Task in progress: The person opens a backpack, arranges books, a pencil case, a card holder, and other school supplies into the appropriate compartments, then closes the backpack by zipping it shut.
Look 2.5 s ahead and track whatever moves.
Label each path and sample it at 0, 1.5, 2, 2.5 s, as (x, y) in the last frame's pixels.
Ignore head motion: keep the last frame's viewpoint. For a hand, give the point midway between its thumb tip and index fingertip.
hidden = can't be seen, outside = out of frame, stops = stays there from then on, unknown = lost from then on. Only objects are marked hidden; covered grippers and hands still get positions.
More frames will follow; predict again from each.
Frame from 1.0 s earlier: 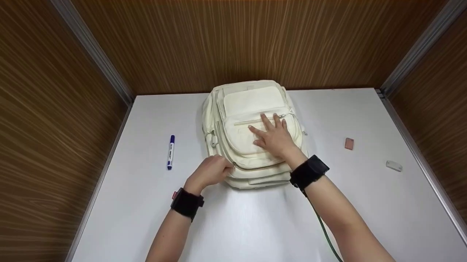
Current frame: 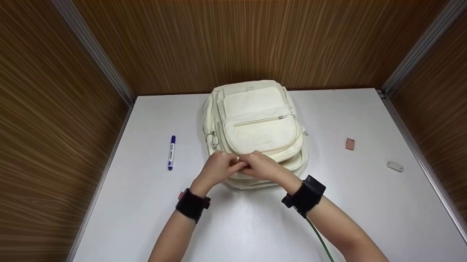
right hand: (242, 166) (269, 171) (287, 165) unknown

